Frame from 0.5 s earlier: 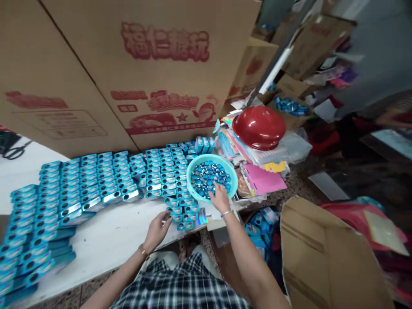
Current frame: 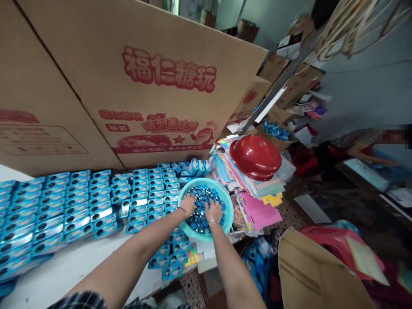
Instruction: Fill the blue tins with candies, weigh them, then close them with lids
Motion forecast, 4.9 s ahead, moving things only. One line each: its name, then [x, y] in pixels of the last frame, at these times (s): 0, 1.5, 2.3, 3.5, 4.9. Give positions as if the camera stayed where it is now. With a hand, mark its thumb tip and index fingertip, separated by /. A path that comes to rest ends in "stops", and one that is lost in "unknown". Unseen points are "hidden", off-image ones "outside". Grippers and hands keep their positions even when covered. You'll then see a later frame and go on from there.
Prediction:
handful of blue and silver candies: hidden [186, 206] [144, 220] [144, 191] [136, 194]
handful of blue and silver candies: hidden [218, 204] [194, 199] [173, 184] [169, 180]
left hand: [198, 203]/[196, 197] [190, 195]/[193, 198] [144, 208]/[148, 205] [150, 186]/[149, 187] [139, 194]/[138, 186]
right hand: [207, 204]/[210, 201] [222, 196]/[219, 196] [191, 192]/[192, 191] [166, 186]/[171, 183] [166, 179]/[169, 179]

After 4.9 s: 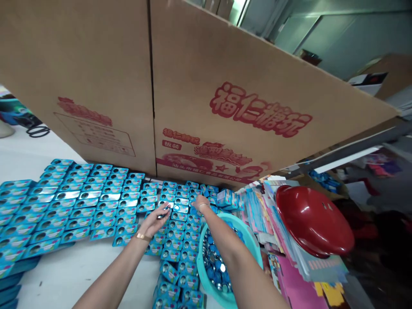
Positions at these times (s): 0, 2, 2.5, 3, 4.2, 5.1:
handful of blue and silver candies: [164, 212] [167, 197] [162, 192] [158, 187] [153, 193] [158, 178]
handful of blue and silver candies: [195, 203] [196, 190] [196, 195] [184, 194] [184, 192] hidden
left hand: [167, 213]/[167, 202] [170, 194]/[172, 190] unknown
right hand: [193, 201]/[195, 201] [192, 191]/[196, 190] [191, 190]/[191, 191] [180, 187]/[179, 191] [182, 191]/[183, 189] unknown

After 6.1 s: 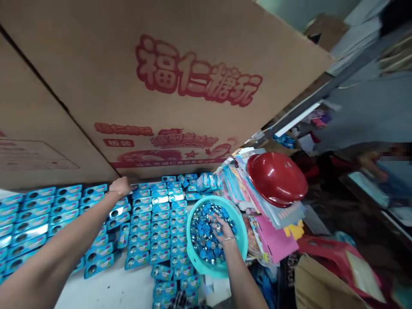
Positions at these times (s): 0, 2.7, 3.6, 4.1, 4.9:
handful of blue and silver candies: [217, 227] [146, 200] [140, 195] [138, 199] [156, 226]
left hand: [139, 184]/[131, 185] [119, 220]/[126, 219] [122, 226]/[123, 233] [135, 214]/[131, 214] [117, 246]/[122, 235]
right hand: [216, 215]/[214, 214] [146, 201]/[144, 203] [140, 204]/[143, 199] [137, 204]/[142, 198] [154, 229]/[157, 221]

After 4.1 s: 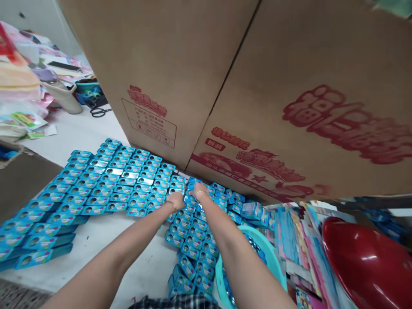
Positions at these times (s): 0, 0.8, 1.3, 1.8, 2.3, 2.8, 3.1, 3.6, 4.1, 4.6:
handful of blue and silver candies: [192, 189] [198, 221] [200, 215] [199, 213] [205, 221] [211, 224] [206, 223] [206, 211] [201, 210] [202, 210]
left hand: [186, 200]/[183, 198] [172, 216]/[176, 210] [182, 212]/[180, 204] unknown
right hand: [190, 192]/[194, 190] [196, 222]/[199, 216] [196, 222]/[201, 216] [195, 220]/[200, 218] [202, 216]/[208, 220] [215, 218]/[213, 216] [206, 222]/[207, 216] [204, 213]/[206, 210] [198, 214]/[201, 208] [198, 214]/[203, 213]

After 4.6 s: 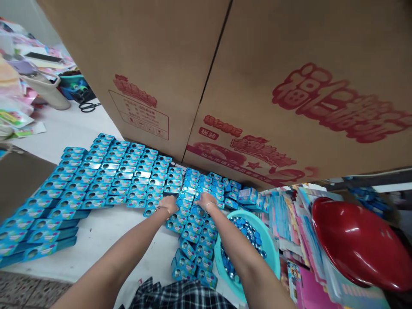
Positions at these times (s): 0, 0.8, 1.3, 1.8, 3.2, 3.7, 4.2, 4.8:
handful of blue and silver candies: [199, 199] [199, 200] [213, 200] [211, 200] hidden hidden hidden hidden
left hand: [177, 206]/[174, 204] [178, 207]/[174, 205] [198, 210]/[196, 205] [200, 213]/[202, 210] [175, 215]/[173, 208] [225, 234]/[224, 225] [246, 242]/[242, 236] [168, 226]/[163, 232]
right hand: [195, 203]/[200, 202] [196, 202]/[199, 200] [212, 202]/[213, 196] [209, 202]/[208, 201] [211, 225]/[210, 227] [241, 238]/[242, 237] [261, 249]/[253, 240] [195, 218]/[196, 211]

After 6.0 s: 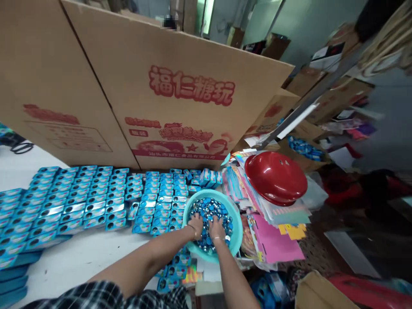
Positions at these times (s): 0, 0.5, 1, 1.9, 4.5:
handful of blue and silver candies: hidden [195, 217] [162, 214] [170, 203] [155, 226]
handful of blue and silver candies: hidden [221, 224] [203, 213] [177, 195] [183, 198]
left hand: [205, 237]/[205, 220] [201, 207]/[203, 212] [170, 206]/[168, 211] [175, 202]/[172, 201] [161, 220]/[164, 212]
right hand: [210, 220]/[212, 218] [223, 214]/[221, 217] unknown

